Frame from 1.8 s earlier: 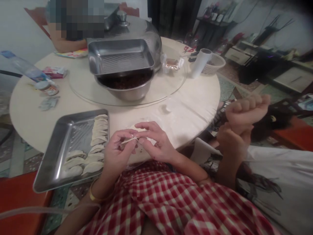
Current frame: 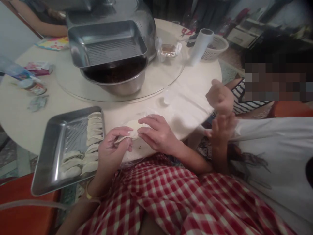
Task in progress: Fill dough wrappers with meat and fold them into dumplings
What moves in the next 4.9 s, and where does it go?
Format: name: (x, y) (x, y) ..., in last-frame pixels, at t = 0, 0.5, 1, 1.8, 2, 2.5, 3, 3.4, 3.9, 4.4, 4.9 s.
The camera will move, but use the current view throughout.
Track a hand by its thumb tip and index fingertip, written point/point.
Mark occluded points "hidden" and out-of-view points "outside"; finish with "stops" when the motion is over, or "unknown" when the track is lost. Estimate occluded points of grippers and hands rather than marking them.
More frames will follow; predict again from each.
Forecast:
pale dough dumpling: (128, 138) (131, 137) (130, 135) (130, 138) (130, 139) (133, 138) (134, 138) (134, 140) (134, 142) (136, 140) (132, 138)
left hand: (129, 138)/(127, 136) (132, 137)/(131, 137) (130, 136)/(129, 135) (134, 138)/(132, 138) (135, 137)/(133, 137) (135, 133)/(132, 133) (135, 133)/(132, 132) (137, 134)/(133, 133) (132, 133)/(139, 129) (133, 132)/(135, 118) (130, 133)/(138, 126)
right hand: (140, 134)/(139, 134) (141, 131)/(140, 132) (140, 130)/(138, 131) (140, 131)/(139, 132) (139, 133)/(137, 134) (136, 138)/(135, 135) (140, 137)/(137, 130) (142, 136)/(135, 134) (135, 141)/(130, 126) (140, 133)/(131, 126) (135, 135)/(128, 122)

